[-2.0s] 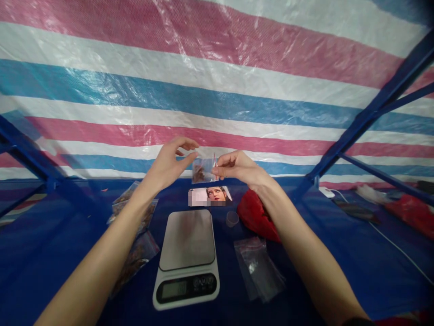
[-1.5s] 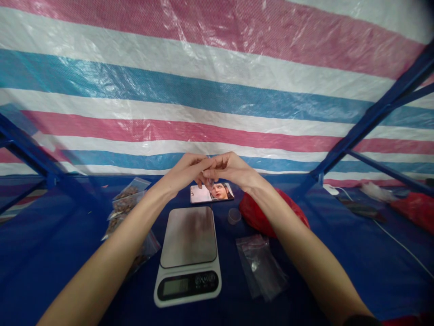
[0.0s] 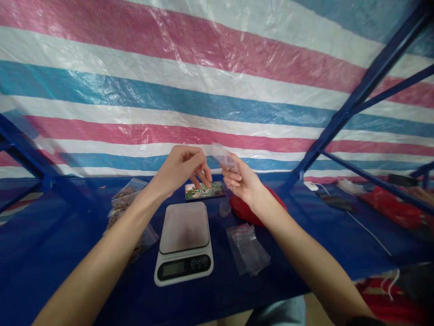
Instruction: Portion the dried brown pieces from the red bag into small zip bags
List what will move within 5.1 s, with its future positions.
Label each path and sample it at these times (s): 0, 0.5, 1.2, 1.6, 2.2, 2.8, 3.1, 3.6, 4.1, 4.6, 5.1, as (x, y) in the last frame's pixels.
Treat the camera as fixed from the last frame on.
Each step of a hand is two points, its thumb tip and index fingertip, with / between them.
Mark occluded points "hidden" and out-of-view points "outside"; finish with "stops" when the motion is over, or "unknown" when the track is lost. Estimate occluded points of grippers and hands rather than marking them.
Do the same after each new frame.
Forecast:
small clear zip bag: (226, 160) (278, 180) (260, 186) (265, 181) (248, 250) stops
small clear zip bag: (134, 195) (134, 195) (134, 195) (134, 195) (134, 195) (121, 211) (192, 194) (196, 167) (201, 166) stops
left hand: (213, 157)/(205, 172) (164, 176)/(163, 187) (136, 189)/(135, 196) (141, 196)/(143, 196) (132, 218)/(138, 213) (124, 200)/(125, 201) (186, 173)/(181, 175) (204, 155)/(198, 163) (206, 150)/(205, 166) (208, 157)/(209, 167) (209, 167)/(210, 169)
right hand: (222, 149)/(226, 161) (278, 164)/(289, 175) (255, 183)/(263, 188) (268, 171)/(271, 178) (256, 276)/(242, 249) (270, 247)/(254, 242) (226, 184)/(219, 173) (206, 161)/(205, 162) (199, 158)/(207, 163) (197, 161)/(204, 166) (200, 162)/(202, 167)

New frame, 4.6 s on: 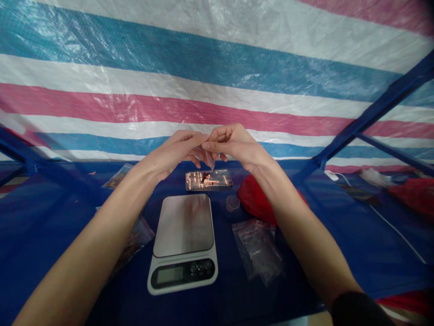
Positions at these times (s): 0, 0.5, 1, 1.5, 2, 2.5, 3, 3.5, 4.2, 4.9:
small clear zip bag: (207, 157) (207, 154) (205, 154) (200, 149) (256, 186) (300, 179) (280, 180) (274, 178) (284, 183) (242, 245)
left hand: (213, 139)/(214, 154) (214, 154)/(216, 156) (198, 149)/(190, 158) (199, 144)/(194, 157) (265, 190)/(248, 215) (137, 175)/(136, 188) (131, 177)/(129, 190) (133, 179)/(134, 191) (134, 179)/(132, 191) (137, 183)/(140, 185)
right hand: (198, 145)/(208, 152) (202, 147)/(205, 154) (209, 146)/(218, 151) (222, 136)/(215, 142) (255, 175)/(254, 186) (309, 160)/(315, 175) (271, 176)/(273, 176) (284, 173)/(277, 169) (294, 171)/(288, 174) (245, 278)/(227, 254)

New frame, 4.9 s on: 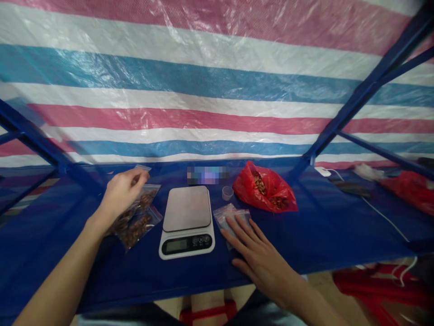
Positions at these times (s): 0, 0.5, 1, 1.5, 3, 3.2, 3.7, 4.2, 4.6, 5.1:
small clear zip bag: (146, 197) (144, 200) (163, 156) (194, 137) (201, 147) (224, 156) (264, 176) (266, 180) (266, 175) (272, 166)
left hand: (149, 176)/(150, 179) (146, 211)/(149, 190) (161, 150)/(161, 141) (189, 121)/(189, 139) (198, 139)/(196, 148) (217, 148)/(210, 164) (163, 170)/(161, 189) (158, 170)/(154, 189) (155, 173)/(150, 190) (152, 174)/(153, 184)
right hand: (238, 253)/(222, 231) (250, 236)/(233, 231) (221, 173)/(214, 158) (194, 134)/(199, 141) (213, 134)/(205, 149) (223, 151)/(224, 162) (268, 157)/(273, 169) (264, 177)/(266, 173) (271, 164)/(272, 169) (283, 175)/(276, 174)

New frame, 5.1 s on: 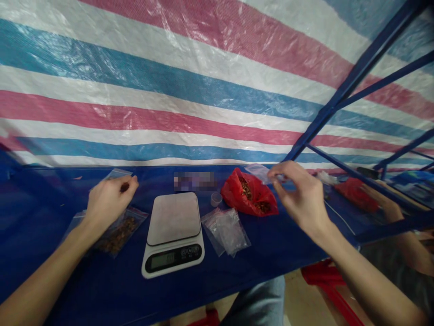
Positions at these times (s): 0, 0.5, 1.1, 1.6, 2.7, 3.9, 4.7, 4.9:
small clear zip bag: (260, 173) (223, 226) (227, 231) stops
small clear zip bag: (116, 178) (114, 181) (194, 161) (198, 151) (195, 164) (208, 156) (249, 177) (251, 177)
left hand: (136, 179)/(135, 191) (119, 188)/(118, 179) (185, 152)/(183, 135) (184, 129)/(181, 135) (200, 167)/(194, 172) (199, 146)/(187, 169) (146, 181)/(131, 201) (146, 181)/(133, 202)
right hand: (270, 182)/(264, 181) (225, 270)/(215, 237) (206, 168)/(203, 162) (196, 147)/(199, 152) (189, 163)/(194, 165) (205, 141)/(204, 154) (245, 174)/(246, 175) (250, 172)/(255, 177)

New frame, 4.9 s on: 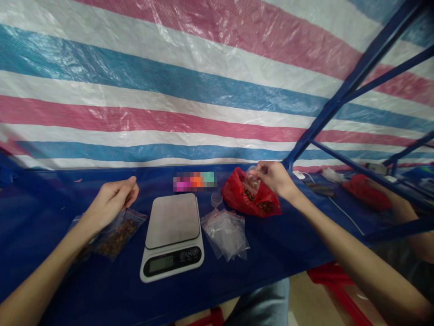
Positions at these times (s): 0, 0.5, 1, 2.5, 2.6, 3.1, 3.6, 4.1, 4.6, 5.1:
small clear zip bag: (252, 177) (252, 177) (253, 178) (226, 235) (225, 234) (223, 230) (227, 236) stops
small clear zip bag: (83, 239) (83, 239) (83, 239) (83, 239) (88, 236) (105, 227) (101, 231) (114, 231) (161, 158) (173, 153)
left hand: (143, 184)/(130, 205) (140, 182)/(130, 206) (141, 183)/(130, 206) (132, 194)/(128, 204) (126, 210)/(130, 208) (98, 234)/(108, 218) (88, 253)/(89, 232) (111, 221)/(115, 226) (179, 148)/(170, 160) (180, 146)/(177, 151)
right hand: (251, 172)/(256, 177) (254, 172)/(252, 172) (257, 173)/(250, 172) (261, 248)/(232, 222) (257, 256)/(228, 231) (224, 259)/(219, 230) (245, 246)/(232, 233) (190, 231)/(179, 195) (181, 143)/(182, 158) (185, 154)/(191, 159)

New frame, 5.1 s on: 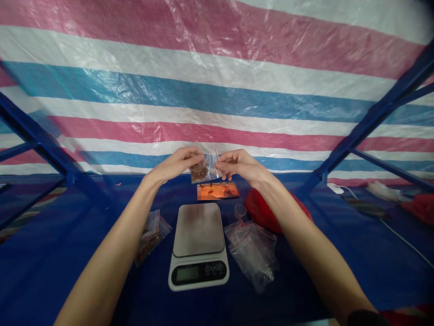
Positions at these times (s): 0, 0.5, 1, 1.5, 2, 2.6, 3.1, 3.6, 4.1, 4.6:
small clear zip bag: (205, 168) (217, 175) (225, 170) (219, 175) (216, 175) (215, 175) (217, 173) (216, 174) (221, 174) (214, 166)
left hand: (207, 158)/(203, 162) (229, 159)/(226, 179) (227, 165)/(223, 172) (223, 170)/(218, 176) (221, 170)/(216, 174) (220, 171)/(215, 175) (219, 167)/(214, 174) (213, 171)/(211, 178) (214, 172)/(209, 178) (210, 159)/(206, 169)
right hand: (212, 167)/(217, 170) (210, 171)/(213, 172) (218, 157)/(222, 166) (212, 163)/(218, 170) (210, 163)/(215, 168) (210, 164)/(212, 166) (210, 160)/(215, 166) (215, 167)/(219, 173) (224, 168)/(228, 170) (226, 147)/(216, 158)

